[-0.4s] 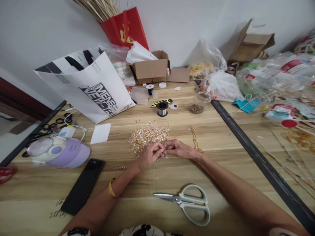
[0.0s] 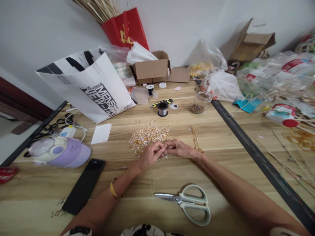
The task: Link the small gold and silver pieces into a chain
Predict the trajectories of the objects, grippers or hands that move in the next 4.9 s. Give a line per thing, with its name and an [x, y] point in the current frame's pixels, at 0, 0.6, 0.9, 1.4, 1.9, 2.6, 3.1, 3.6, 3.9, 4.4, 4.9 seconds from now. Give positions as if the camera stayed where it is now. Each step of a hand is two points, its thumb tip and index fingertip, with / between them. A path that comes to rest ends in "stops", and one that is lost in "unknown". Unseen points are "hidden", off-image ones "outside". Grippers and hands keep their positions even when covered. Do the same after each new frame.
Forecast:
right hand: [164, 153]/[164, 155] [165, 149]/[166, 151] [165, 148]/[167, 151] [167, 149]/[167, 151] [165, 149]/[166, 151] [164, 149]/[164, 151] [163, 150]/[164, 152] [164, 150]/[163, 149] [168, 142]/[165, 138] [165, 147]/[161, 148] [164, 148]/[164, 149]

